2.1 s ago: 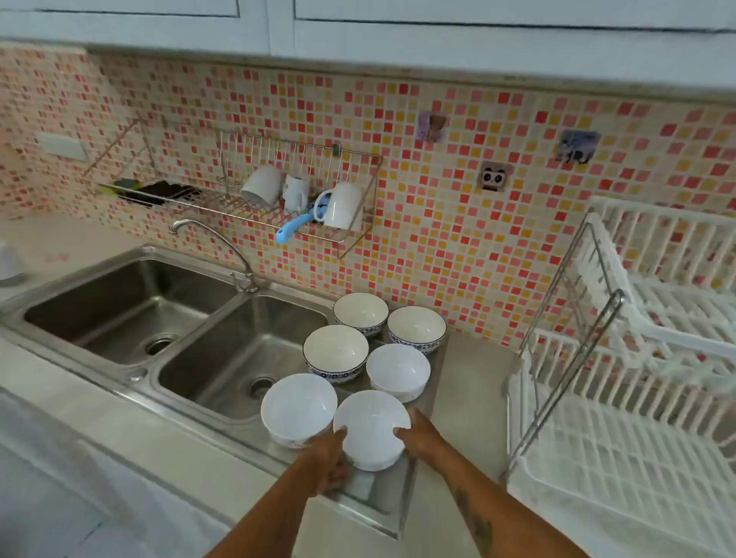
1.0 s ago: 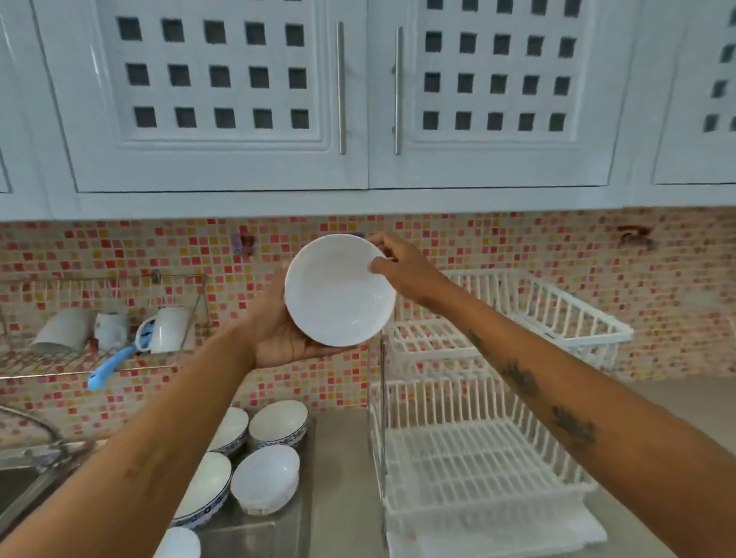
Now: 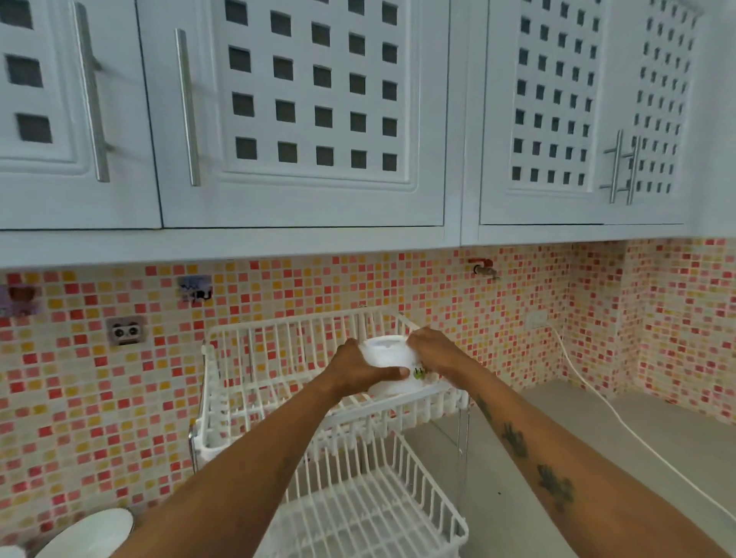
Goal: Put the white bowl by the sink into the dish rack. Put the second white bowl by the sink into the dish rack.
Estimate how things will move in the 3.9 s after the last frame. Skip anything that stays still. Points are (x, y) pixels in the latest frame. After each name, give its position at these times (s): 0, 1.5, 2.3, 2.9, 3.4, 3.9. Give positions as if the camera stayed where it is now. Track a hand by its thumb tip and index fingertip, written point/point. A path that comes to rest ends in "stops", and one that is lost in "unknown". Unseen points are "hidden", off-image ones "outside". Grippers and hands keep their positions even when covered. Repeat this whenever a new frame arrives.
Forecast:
white bowl: (391, 364) hidden hidden hidden hidden (339, 396)
white bowl with orange print: outside outside outside outside outside (151, 355)
left hand: (408, 369)/(372, 350) outside outside outside outside (111, 317)/(188, 335)
right hand: (410, 338)/(406, 349) outside outside outside outside (218, 289)/(202, 295)

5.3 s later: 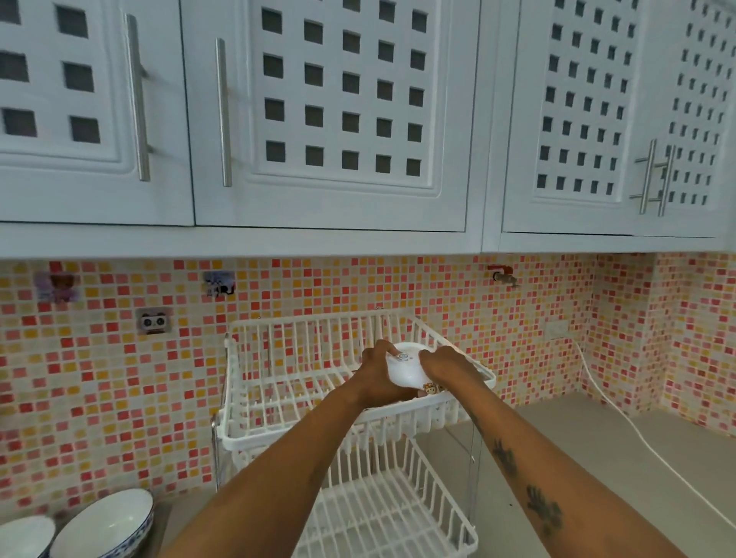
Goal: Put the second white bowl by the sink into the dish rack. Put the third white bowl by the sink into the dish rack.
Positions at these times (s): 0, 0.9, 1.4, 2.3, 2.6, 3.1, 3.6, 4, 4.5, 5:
white bowl with green print: outside outside outside outside (52, 482) (243, 310) (401, 309) (406, 349) (409, 367) (395, 359)
left hand: (417, 394)/(394, 353) outside outside outside outside/(18, 489) (191, 288)/(238, 304) (398, 321)/(379, 289) (413, 374)/(390, 320) (409, 390)/(391, 338) (348, 314)/(343, 313)
right hand: (424, 352)/(432, 360) (31, 389)/(22, 403) (71, 550)/(99, 548) outside/(114, 549) (103, 458)/(104, 432) (291, 306)/(282, 276) (430, 288)/(418, 307) (420, 313)/(436, 348) (434, 343)/(437, 365) (379, 308)/(384, 309)

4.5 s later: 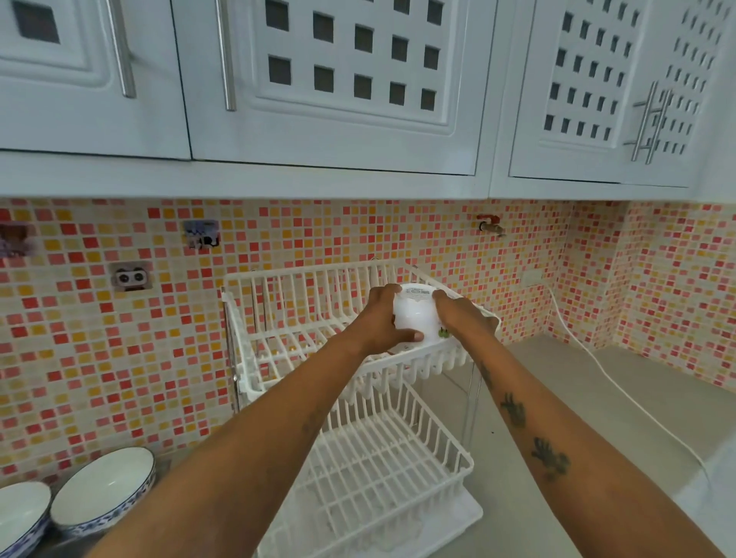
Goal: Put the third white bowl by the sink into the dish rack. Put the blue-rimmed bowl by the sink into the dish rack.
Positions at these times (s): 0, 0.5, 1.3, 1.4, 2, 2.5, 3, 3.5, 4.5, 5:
blue-rimmed patterned bowl: outside outside outside outside outside outside outside (203, 273) (324, 324) (326, 338)
left hand: (421, 336)/(399, 286) (366, 261)/(354, 261) outside outside outside outside outside (129, 244)/(199, 261) (327, 325)/(300, 305) (329, 361)/(308, 301)
right hand: (444, 290)/(443, 311) (395, 255)/(397, 257) outside outside outside outside (67, 427)/(55, 399) (270, 261)/(259, 224) (331, 294)/(326, 313) (338, 314)/(334, 320)

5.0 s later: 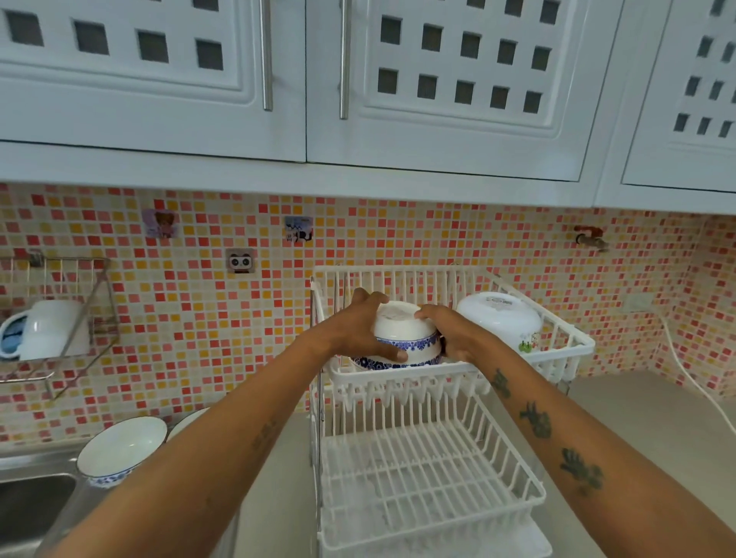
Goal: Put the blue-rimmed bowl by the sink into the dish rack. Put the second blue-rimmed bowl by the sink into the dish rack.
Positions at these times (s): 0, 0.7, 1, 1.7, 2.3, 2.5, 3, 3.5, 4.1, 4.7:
blue-rimmed patterned bowl: (401, 335) (398, 335) (393, 348) stops
blue-rimmed patterned bowl: (185, 423) (185, 423) (185, 423) (185, 423) (206, 435) (209, 437) (204, 399) (201, 278) (376, 255) (401, 306)
left hand: (404, 357)/(388, 298) (406, 336)/(381, 285) (291, 284)/(284, 285) (132, 421)/(136, 446) (184, 442)/(181, 451) (193, 456)/(186, 448) (186, 419)/(184, 409) (148, 265)/(211, 272) (377, 264)/(351, 252) (416, 329)/(383, 277)
right hand: (415, 314)/(411, 319) (416, 306)/(416, 306) (347, 259)/(344, 253) (189, 390)/(208, 401) (211, 434)/(239, 437) (219, 452)/(239, 435) (223, 406)/(242, 387) (259, 294)/(259, 248) (455, 223)/(413, 263) (420, 268)/(411, 302)

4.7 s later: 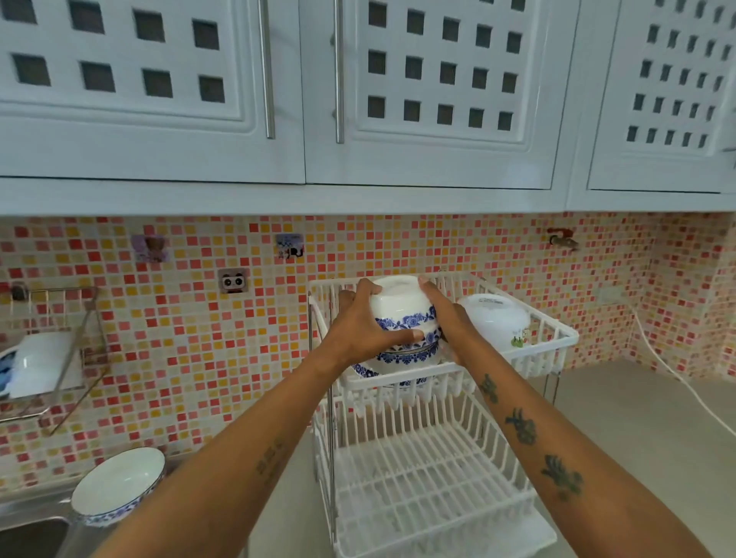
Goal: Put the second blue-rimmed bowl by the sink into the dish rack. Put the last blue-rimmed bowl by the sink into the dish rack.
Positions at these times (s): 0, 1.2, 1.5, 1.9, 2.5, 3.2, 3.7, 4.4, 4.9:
blue-rimmed patterned bowl: (401, 313) (405, 334) (395, 341) stops
blue-rimmed patterned bowl: (118, 486) (118, 486) (118, 486) (118, 486) (109, 479) (122, 484) (152, 423) (294, 296) (414, 279)
left hand: (418, 333)/(382, 286) (416, 361)/(384, 308) (334, 289)/(325, 292) (183, 348)/(171, 368) (69, 489)/(69, 501) (97, 509)/(89, 499) (101, 427)/(132, 419) (226, 270)/(288, 286) (438, 292)/(386, 247)
right hand: (416, 276)/(408, 309) (418, 307)/(417, 320) (391, 276)/(391, 268) (183, 322)/(179, 323) (133, 461)/(150, 464) (141, 497)/(158, 476) (187, 420)/(194, 404) (362, 259)/(338, 267) (450, 233)/(417, 267)

